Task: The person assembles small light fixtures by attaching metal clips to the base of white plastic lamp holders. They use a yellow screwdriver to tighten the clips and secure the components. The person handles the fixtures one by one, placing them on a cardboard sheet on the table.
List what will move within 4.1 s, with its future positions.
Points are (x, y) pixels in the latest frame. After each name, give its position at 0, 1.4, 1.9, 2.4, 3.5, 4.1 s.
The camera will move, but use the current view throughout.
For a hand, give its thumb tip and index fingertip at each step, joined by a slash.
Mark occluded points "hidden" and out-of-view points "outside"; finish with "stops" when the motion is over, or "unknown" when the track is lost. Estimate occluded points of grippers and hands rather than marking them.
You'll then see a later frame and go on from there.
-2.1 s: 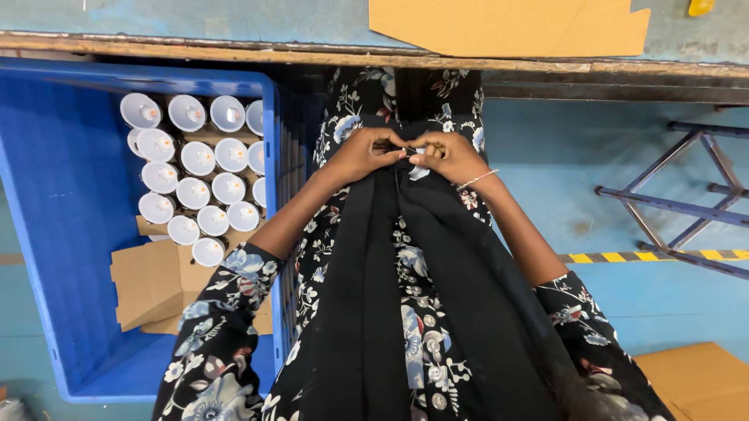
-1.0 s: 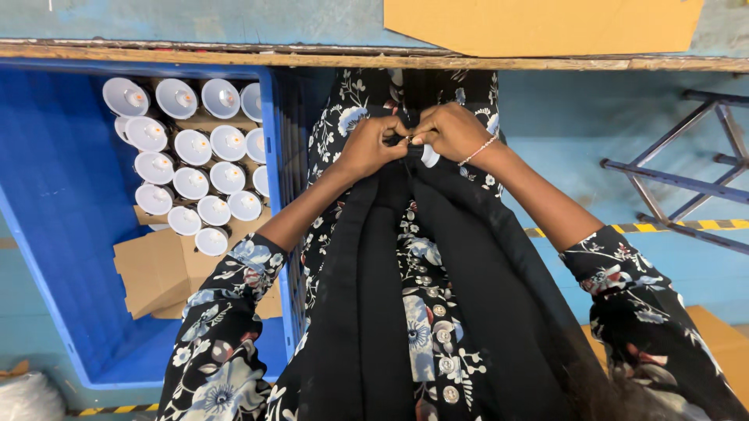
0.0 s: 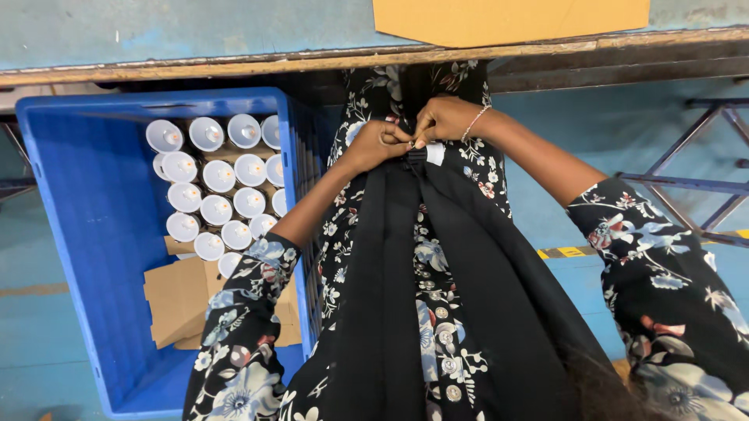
white light fixture with black finned base: (425, 153) (423, 156) (423, 163) (414, 168) (416, 162) (420, 168)
metal spring clip with black tip: (413, 143) (414, 146) (415, 152) hidden (437, 154) (446, 148)
left hand: (407, 149)/(410, 143) (407, 151)/(407, 149) (408, 157)/(409, 152) (401, 164)/(397, 160) (419, 177)/(416, 157) (420, 183)/(417, 157)
right hand: (421, 147)/(418, 141) (418, 151)/(415, 145) (420, 159)/(417, 147) (411, 158)/(412, 156) (430, 165)/(426, 156) (444, 150)/(436, 147)

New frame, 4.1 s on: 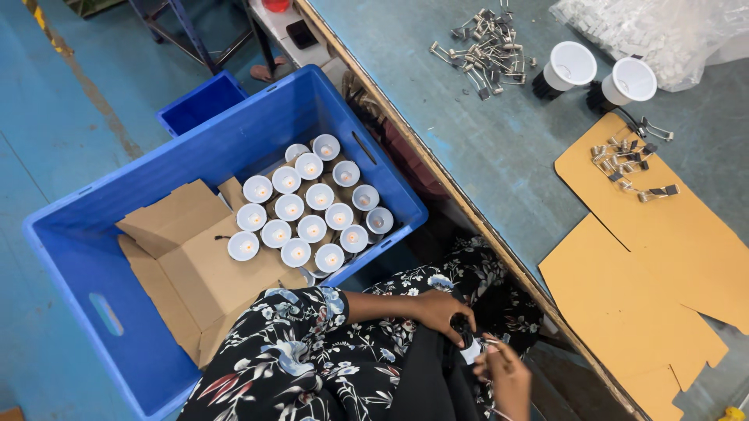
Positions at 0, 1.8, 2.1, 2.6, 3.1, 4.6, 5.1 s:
white light fixture with black finned base: (467, 339) (476, 320) (469, 336) (465, 267) (526, 271) (614, 285) (604, 281)
metal spring clip with black tip: (486, 345) (651, 269) stops
small round white reflector lens: hidden hidden (556, 327) (473, 242) (400, 91) hidden hidden
left hand: (459, 348)/(470, 330) (483, 294)/(486, 305) (499, 311)/(494, 336) (477, 243)/(482, 250) (397, 95)/(414, 99) unknown
right hand: (493, 348)/(487, 338) outside (560, 343)/(569, 325) (472, 282)/(496, 250) (564, 277)/(550, 254) (658, 304)/(637, 288) (650, 296)/(634, 286)

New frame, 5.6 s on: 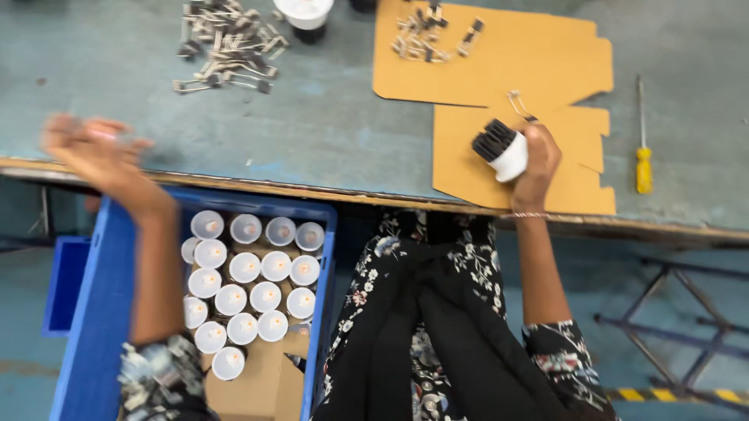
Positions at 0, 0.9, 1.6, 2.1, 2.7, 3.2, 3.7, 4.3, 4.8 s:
metal spring clip with black tip: (522, 106) (534, 107) (542, 197) (497, 240) (586, 167) (547, 73) (576, 84) stops
metal spring clip with black tip: hidden hidden hidden hidden hidden hidden (480, 55) (534, 219) (507, 236)
right hand: (535, 133)/(516, 141) (547, 119)/(557, 115) (551, 213)/(531, 211) (504, 250)/(484, 254) (586, 172)/(574, 166) (525, 69)/(521, 62) (497, 63)/(493, 60) (538, 215)/(533, 209) (512, 236)/(509, 228)

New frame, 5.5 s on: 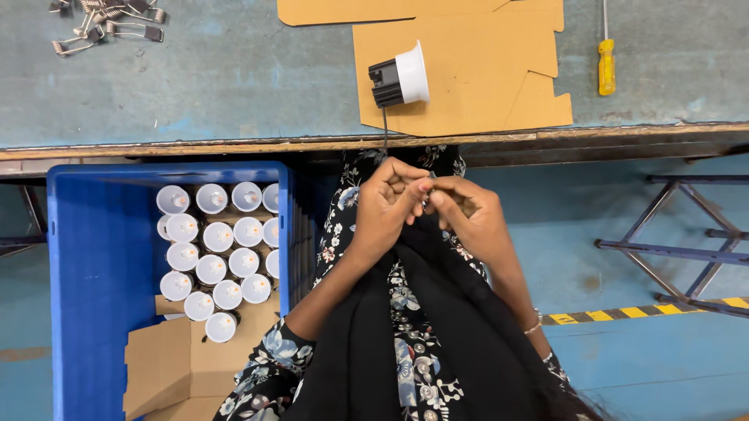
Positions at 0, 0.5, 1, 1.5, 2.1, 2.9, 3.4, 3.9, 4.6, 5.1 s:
white light fixture with black finned base: (399, 78) (399, 78) (399, 78) (399, 78) (399, 78) (409, 197) (399, 210) stops
metal spring clip with black tip: (428, 189) (444, 178) (437, 179) (422, 177) (431, 177) (469, 183) (419, 221) (406, 223) stops
left hand: (424, 183)/(423, 178) (485, 282)/(478, 279) (512, 239)/(510, 228) (450, 253)/(455, 239) (505, 269)/(515, 251) (402, 224)/(396, 179) (401, 228)/(389, 202) (390, 231)/(400, 198) (392, 212)/(397, 211) (392, 219)/(398, 213)
right hand: (433, 199)/(428, 187) (447, 191)/(439, 176) (435, 197)/(427, 186) (422, 197)/(410, 191) (430, 195)/(421, 186) (466, 198)/(457, 190) (434, 217)/(421, 214) (414, 229)/(403, 231) (403, 233)/(393, 236) (408, 232)/(403, 233)

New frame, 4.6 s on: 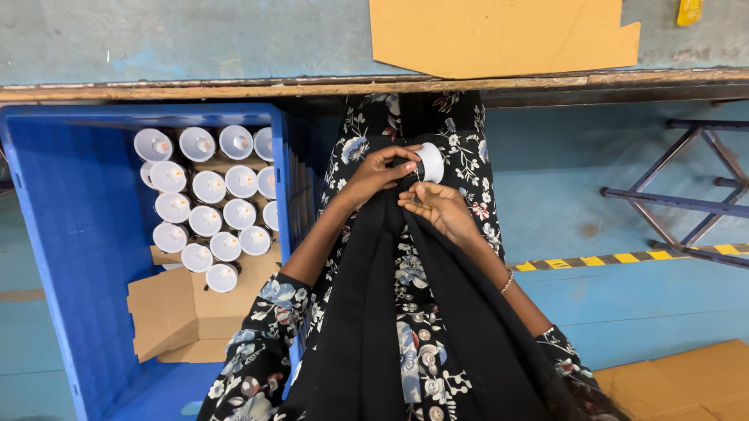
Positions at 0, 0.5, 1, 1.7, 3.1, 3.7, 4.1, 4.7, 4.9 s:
white light fixture with black finned base: (421, 164) (421, 162) (422, 161) (418, 160) (409, 174) (405, 181) (417, 183) (411, 181) (411, 186)
left hand: (412, 164)/(417, 162) (411, 172)/(418, 164) (413, 175)/(421, 165) (415, 170)/(415, 160) (406, 183)/(408, 172) stops
right hand: (422, 187)/(411, 190) (428, 186)/(421, 187) (426, 181)/(432, 186) (422, 177)/(425, 180) (416, 183)/(414, 171) (414, 177)/(408, 168) (414, 177)/(406, 167) (412, 179)/(411, 170) (412, 183)/(412, 177)

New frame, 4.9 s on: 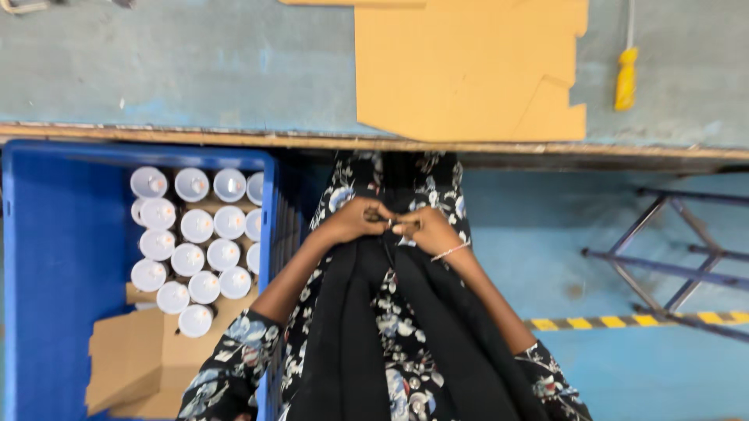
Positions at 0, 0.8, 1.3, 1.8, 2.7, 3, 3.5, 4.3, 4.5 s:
white light fixture with black finned base: (394, 233) (401, 241) (412, 241) (416, 242) (415, 240) (413, 241) (414, 244) stops
metal spring clip with black tip: (392, 222) (394, 225) (403, 228) (404, 231) (403, 228) (402, 229) (403, 231) stops
left hand: (387, 227)/(391, 221) (388, 229)/(390, 223) (398, 234)/(398, 228) (399, 236)/(402, 232) (397, 232)/(403, 226) (396, 233)/(402, 227) (398, 234)/(399, 233) stops
right hand: (395, 230)/(396, 224) (400, 235)/(404, 236) (407, 233)/(415, 236) (410, 236)/(419, 235) (412, 231)/(414, 230) (409, 235)/(409, 229) (408, 238)/(410, 232) stops

